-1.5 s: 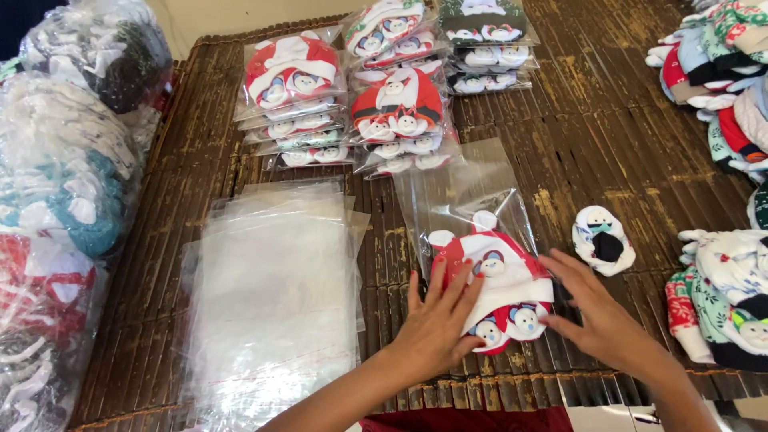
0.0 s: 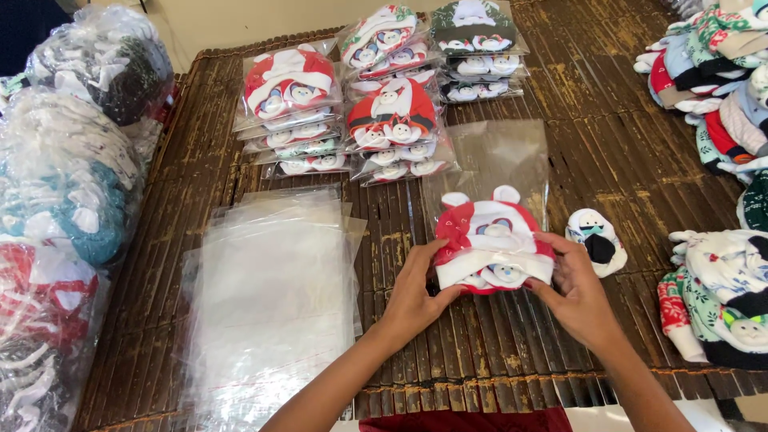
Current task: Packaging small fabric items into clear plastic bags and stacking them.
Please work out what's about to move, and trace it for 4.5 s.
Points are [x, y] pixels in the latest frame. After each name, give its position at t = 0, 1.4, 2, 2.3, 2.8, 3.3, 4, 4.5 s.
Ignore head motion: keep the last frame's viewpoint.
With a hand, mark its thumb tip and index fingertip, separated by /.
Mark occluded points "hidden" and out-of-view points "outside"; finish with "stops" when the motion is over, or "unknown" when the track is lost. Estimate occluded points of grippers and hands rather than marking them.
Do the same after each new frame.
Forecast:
red and white baby hat with booties: [493, 246] [494, 253] [493, 251] [493, 250] [491, 251] [500, 273] [502, 284] [495, 254]
clear plastic bag: [490, 198] [486, 211] [485, 206] [485, 206] [485, 206] [484, 224] [481, 237] [482, 222]
left hand: [465, 289]/[448, 239] [481, 286]/[494, 258] [456, 284]/[468, 256] [459, 285]/[465, 256] [459, 279]/[473, 240] [466, 312]/[483, 262] [460, 323]/[492, 278] [445, 291]/[473, 254]
right hand: [525, 283]/[535, 229] [520, 320]/[517, 303] [476, 315]/[477, 311] [481, 323]/[478, 311] [487, 314]/[494, 271] [474, 338]/[483, 283] [486, 356]/[484, 300] [487, 303]/[489, 255]

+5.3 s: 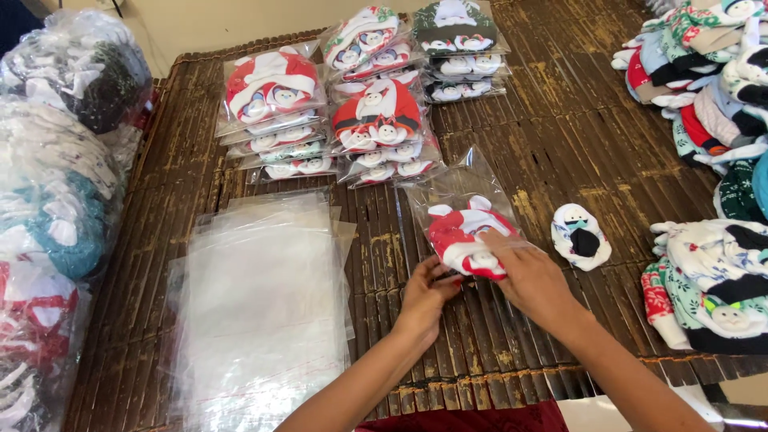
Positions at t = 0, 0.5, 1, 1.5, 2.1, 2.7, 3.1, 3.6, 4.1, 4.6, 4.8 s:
red and white baby hat with booties: [473, 239] [473, 235] [473, 267] [475, 259] [477, 254] [475, 258] [475, 258] [477, 260] [469, 237] [461, 242] [459, 247]
clear plastic bag: [464, 216] [469, 215] [472, 250] [475, 264] [482, 276] [478, 281] [478, 279] [480, 283] [469, 241] [464, 246] [463, 250]
left hand: [461, 286]/[439, 256] [489, 260]/[481, 247] [491, 311]/[491, 302] [495, 322]/[506, 321] [494, 351]/[490, 332] [475, 418]/[490, 425] [424, 310]/[412, 271] [421, 319]/[405, 278] [404, 276]/[405, 245] [414, 289]/[382, 246] [410, 261]/[385, 234]
right hand: [492, 274]/[490, 249] [498, 262]/[473, 219] [492, 324]/[463, 268] [468, 318]/[456, 267] [471, 314]/[472, 269] [602, 378]/[590, 382] [547, 296]/[543, 309] [549, 298]/[544, 313] [544, 273]/[541, 277] [539, 278]/[532, 262] [523, 280]/[526, 256]

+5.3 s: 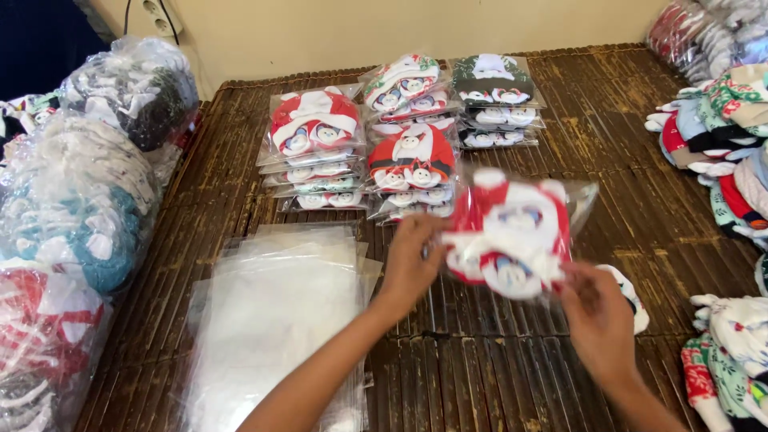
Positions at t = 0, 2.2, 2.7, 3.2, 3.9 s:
red and white baby hat with booties: [508, 233] [419, 122] stops
clear plastic bag: [514, 235] [421, 125] stops
white baby hat with black brim: [742, 331] hidden [487, 313] [487, 316] [492, 319]
white snowman baby bootie: hidden hidden [496, 308] [501, 313] [556, 290]

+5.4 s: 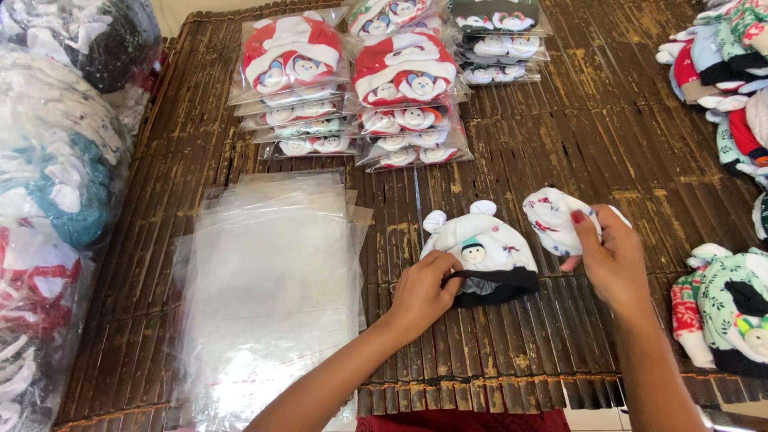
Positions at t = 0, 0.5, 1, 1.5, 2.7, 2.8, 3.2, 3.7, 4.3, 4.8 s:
white snowman baby bootie: [560, 221] [478, 285] [462, 302] [466, 303] [463, 302] [462, 304] [468, 306] stops
white snowman baby bootie: [617, 218] [617, 218] [617, 218] [617, 218] [617, 218] [617, 218] [609, 234] [539, 262] [567, 242] [503, 290]
left hand: [454, 281]/[455, 272] [454, 268]/[457, 260] [446, 282]/[453, 268] [447, 296]/[451, 264] [441, 304]/[447, 295] [440, 308]/[448, 296] [448, 297]/[449, 290] [482, 277]/[483, 272] [477, 277]/[480, 269] [477, 272]/[480, 266]
right hand: [577, 220]/[570, 220] [485, 310]/[474, 284] [460, 325]/[457, 296] [478, 310]/[473, 297] [474, 321]/[471, 284] [471, 319]/[468, 285] [586, 268]/[595, 240] [592, 268]/[592, 247] [582, 257]/[577, 243] [514, 313]/[505, 295]

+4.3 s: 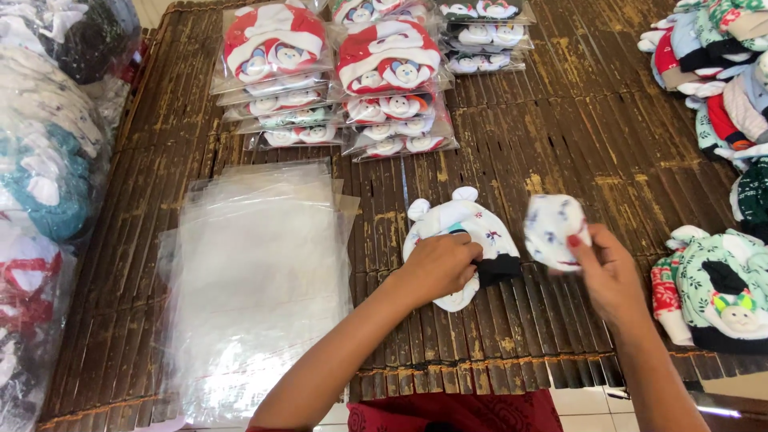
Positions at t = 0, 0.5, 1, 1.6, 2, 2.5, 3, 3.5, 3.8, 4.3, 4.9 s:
white snowman baby bootie: [556, 232] [493, 279] [495, 283] [498, 288] stops
left hand: [468, 268]/[471, 259] [468, 262]/[470, 256] [484, 255]/[481, 253] [477, 277]/[485, 255] [475, 281]/[486, 262] [473, 283]/[486, 274] [439, 292]/[441, 268] [442, 296]/[446, 274] [438, 294]/[438, 291] [441, 291]/[439, 289] [451, 285]/[449, 279]
right hand: [571, 246]/[565, 232] [504, 303]/[495, 285] [477, 281]/[471, 274] [525, 292]/[517, 281] [506, 285]/[505, 280] [509, 278]/[505, 271] [495, 289]/[489, 285] [462, 299]/[466, 286] [468, 295]/[469, 290] [524, 259]/[511, 251] [499, 271]/[496, 268]

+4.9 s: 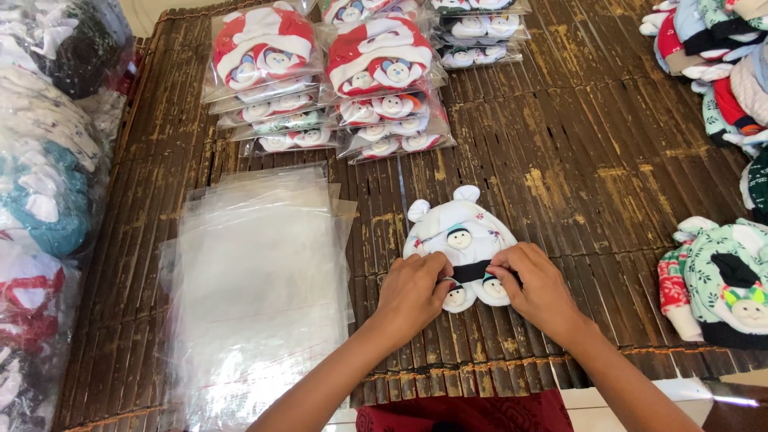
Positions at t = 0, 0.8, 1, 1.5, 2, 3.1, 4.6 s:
white baby hat with black brim: [461, 240] [460, 242] [461, 243] [466, 244] [466, 244] [465, 243] [496, 279]
white snowman baby bootie: [456, 295] [449, 295] [449, 295] [449, 295] [449, 295] [449, 295] [500, 328]
white snowman baby bootie: [494, 289] [492, 292] [492, 292] [492, 292] [492, 292] [492, 292] [539, 323]
clear plastic bag: hidden hidden hidden [267, 297] [400, 255] [428, 211] [437, 201]
left hand: [447, 284]/[445, 279] [435, 270]/[444, 265] [398, 266]/[409, 255] [286, 279]/[284, 275] [423, 224]/[406, 216] [434, 245]/[426, 241] [466, 240]/[470, 246]
right hand: [497, 268]/[493, 266] [494, 260]/[488, 258] [516, 249]/[505, 245] [526, 244]/[514, 242] [444, 282]/[435, 269] [490, 242]/[505, 242] [513, 272]/[527, 251]

